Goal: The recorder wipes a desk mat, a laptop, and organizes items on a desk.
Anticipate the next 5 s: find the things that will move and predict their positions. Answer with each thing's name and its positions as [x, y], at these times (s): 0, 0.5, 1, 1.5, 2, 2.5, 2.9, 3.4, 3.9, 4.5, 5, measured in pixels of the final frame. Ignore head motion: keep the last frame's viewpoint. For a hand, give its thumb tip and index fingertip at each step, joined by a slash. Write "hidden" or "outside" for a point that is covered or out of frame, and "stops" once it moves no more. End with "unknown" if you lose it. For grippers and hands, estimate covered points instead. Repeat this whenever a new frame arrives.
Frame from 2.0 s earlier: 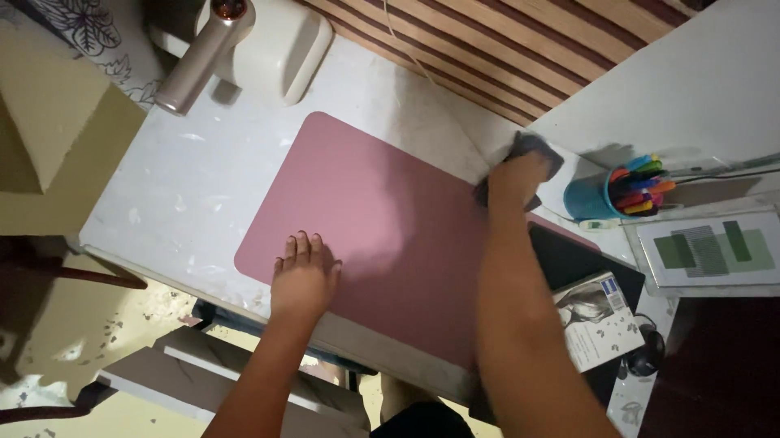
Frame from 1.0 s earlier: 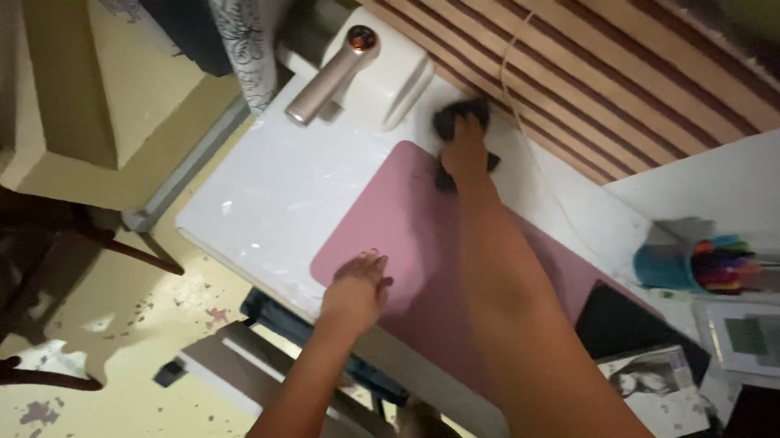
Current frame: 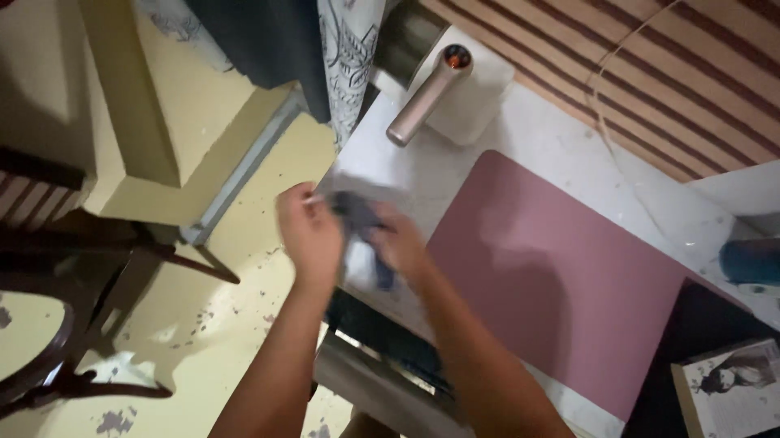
dark gray cloth: [363, 225] [495, 217] [522, 143] [435, 128] [362, 220] [293, 245] [320, 267] [444, 278] [456, 300] [454, 309] [503, 328]
white handheld vacuum with rose-gold handle: [448, 83] [456, 87] [390, 83] [334, 51] [308, 60] [321, 86] [337, 112] [410, 152] [413, 152] [653, 295] [653, 295]
left hand: [316, 199]/[309, 185] [427, 129]/[417, 114] [353, 172]/[337, 160] [311, 173]/[297, 172] [303, 162]/[289, 157] [314, 174]/[301, 165] [338, 188]/[326, 176] [389, 194]/[380, 182] [395, 188]/[385, 178] [427, 265]/[406, 241] [450, 317]/[446, 314]
right hand: [370, 236]/[363, 216] [479, 242]/[499, 211] [499, 150]/[519, 138] [399, 137]/[403, 120] [374, 216]/[360, 216] [306, 249]/[294, 236] [329, 274]/[315, 260] [452, 277]/[449, 265] [462, 300]/[456, 283] [461, 307]/[454, 289] [511, 330]/[518, 307]

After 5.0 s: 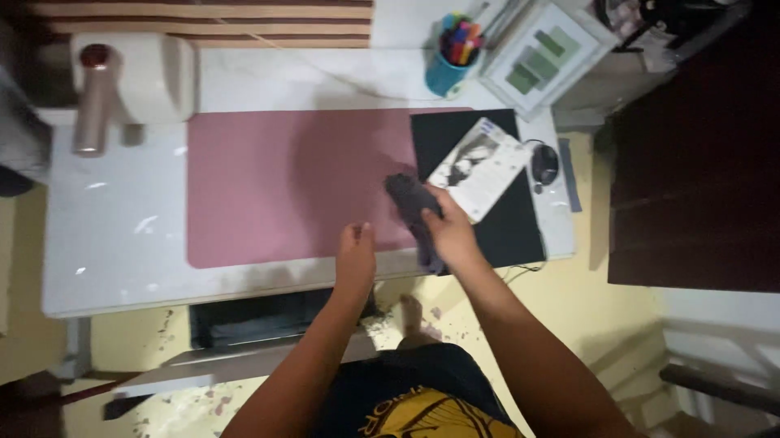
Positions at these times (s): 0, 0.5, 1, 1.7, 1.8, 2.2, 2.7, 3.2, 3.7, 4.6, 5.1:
dark gray cloth: [417, 213] [458, 249] [470, 233] [450, 214] [448, 215] [443, 213] [451, 226] [488, 220] [486, 212] [413, 128] [400, 126]
white paperback book: [480, 169] [504, 184] [468, 202] [391, 133] [388, 125] [376, 120] [366, 117] [398, 81] stops
black ThinkPad laptop: [481, 213] [481, 213] [481, 213] [481, 213] [481, 213] [481, 213] [481, 213] [469, 213] [483, 214] [432, 220] [399, 228]
left hand: [367, 225]/[367, 226] [422, 190]/[402, 164] [415, 215]/[414, 214] [360, 161]/[349, 154] [361, 156]/[350, 151] [364, 154]/[360, 159] [352, 152]/[346, 159] [375, 225]/[368, 232] [378, 196]/[377, 202] [363, 239]/[361, 253] [365, 235]/[360, 250]
right hand: [424, 211]/[423, 188] [478, 221]/[459, 217] [489, 208]/[465, 206] [478, 193]/[456, 192] [472, 194]/[454, 193] [465, 191]/[448, 187] [473, 200]/[458, 197] [498, 222]/[493, 220] [497, 211]/[492, 206] [421, 127]/[417, 113] [404, 125]/[408, 105]

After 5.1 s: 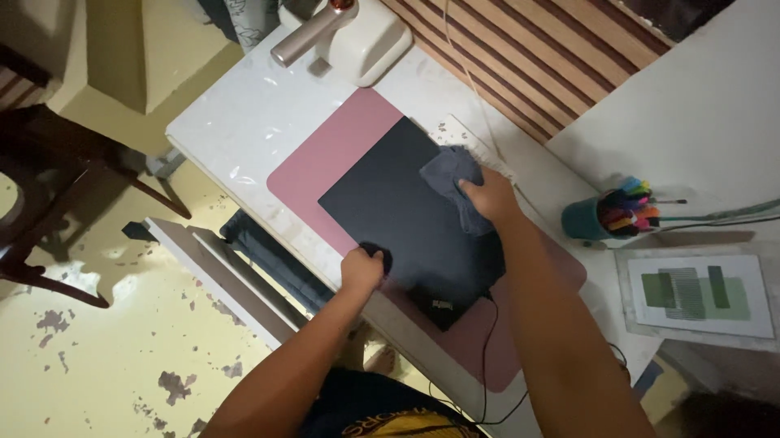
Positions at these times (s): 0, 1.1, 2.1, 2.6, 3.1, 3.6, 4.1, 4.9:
dark gray cloth: [457, 183] [453, 171] [449, 174] [445, 184] [478, 263] [456, 278] [449, 273] [482, 270]
black ThinkPad laptop: [412, 223] [407, 205] [409, 206] [416, 208] [424, 208] [430, 200] [420, 189] [434, 158]
black wired mouse: [623, 372] [623, 372] [623, 372] [623, 372] [623, 372] [623, 372] [623, 372] [609, 299]
left hand: [380, 251]/[369, 262] [374, 239]/[366, 247] [378, 244]/[373, 249] [378, 249]/[374, 257] [363, 229]/[361, 236] [369, 221]/[364, 231] [365, 229]/[360, 236] [520, 273]/[512, 248]
right hand: [460, 182]/[472, 172] [456, 172]/[470, 156] [455, 176]/[470, 161] [451, 187]/[471, 170] [492, 267]/[487, 276] [465, 281]/[484, 277] [465, 273]/[484, 281] [541, 310]/[560, 293]

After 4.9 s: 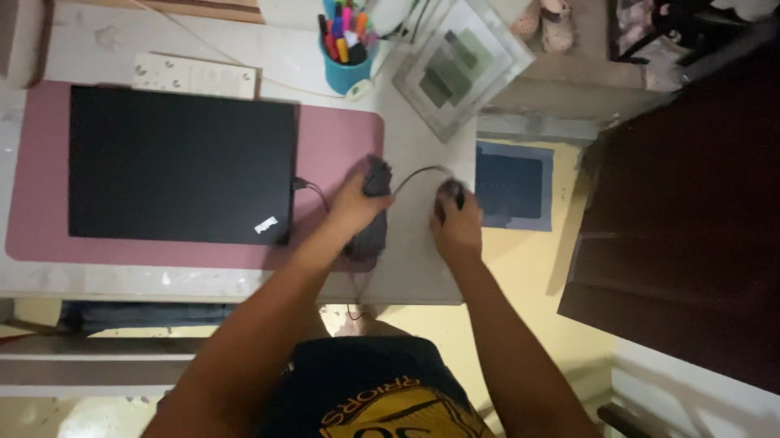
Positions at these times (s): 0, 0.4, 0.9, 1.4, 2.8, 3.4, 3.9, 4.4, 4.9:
dark gray cloth: [372, 209] [425, 111] [478, 196] stops
black ThinkPad laptop: [183, 164] [183, 164] [183, 164] [183, 164] [183, 164] [183, 164] [239, 188] [220, 197] [263, 214]
black wired mouse: [450, 198] [449, 211] [471, 186] [391, 200] [406, 227] stops
left hand: [391, 200]/[372, 179] [428, 137]/[405, 99] [302, 237]/[303, 233] outside [1, 287]/[67, 294] [89, 227]/[103, 220] [129, 216]/[140, 224] [121, 218]/[126, 218] [134, 177]/[127, 186]
right hand: [433, 222]/[442, 194] [443, 233]/[452, 200] [486, 193]/[480, 162] [421, 188]/[416, 161] [238, 348]/[243, 345] [335, 266]/[348, 249] [349, 234]/[345, 236] [325, 243]/[328, 225] [374, 249]/[373, 234]

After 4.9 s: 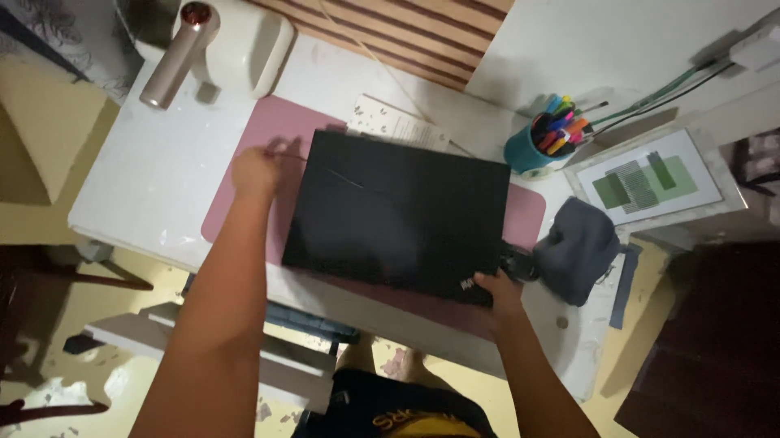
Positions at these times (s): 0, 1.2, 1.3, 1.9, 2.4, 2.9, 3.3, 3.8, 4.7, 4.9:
black ThinkPad laptop: [400, 215] [392, 245] [388, 238] [394, 218] [407, 199] [423, 186] [423, 183] [414, 183] [366, 234] [366, 234]
black wired mouse: [518, 263] [518, 263] [518, 263] [518, 263] [518, 263] [518, 263] [518, 263] [518, 263] [483, 275] [476, 277]
left hand: [285, 148]/[272, 153] [323, 101]/[323, 98] [317, 97]/[317, 98] [304, 133]/[292, 139] [312, 156]/[295, 149] [310, 166]/[302, 157] [310, 164]/[304, 154] [307, 170]/[302, 155] [348, 164]/[335, 149] [359, 169]/[344, 146]
right hand: [478, 275]/[474, 259] [447, 298]/[457, 271] [446, 298]/[452, 281] [448, 288]/[445, 278] [443, 275]/[443, 286] [455, 267]/[463, 273] [457, 259]/[460, 266] [460, 258]/[468, 262] [449, 211]/[448, 212] [463, 246]/[467, 240]

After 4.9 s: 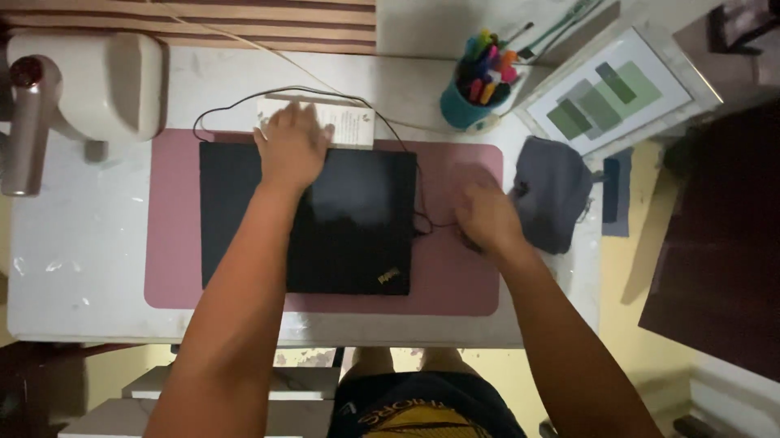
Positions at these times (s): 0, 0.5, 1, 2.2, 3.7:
dark gray cloth: [552, 191] [552, 191] [552, 191] [506, 176] outside
black wired mouse: [470, 236] [497, 270] [495, 267] [488, 278] hidden
left hand: [330, 133]/[311, 108] [453, 222]/[458, 178] [449, 217]/[454, 175] [429, 269]/[427, 245] outside
right hand: [455, 204]/[459, 196] [452, 264]/[480, 245] [440, 274]/[460, 238] [518, 217]/[521, 207] outside

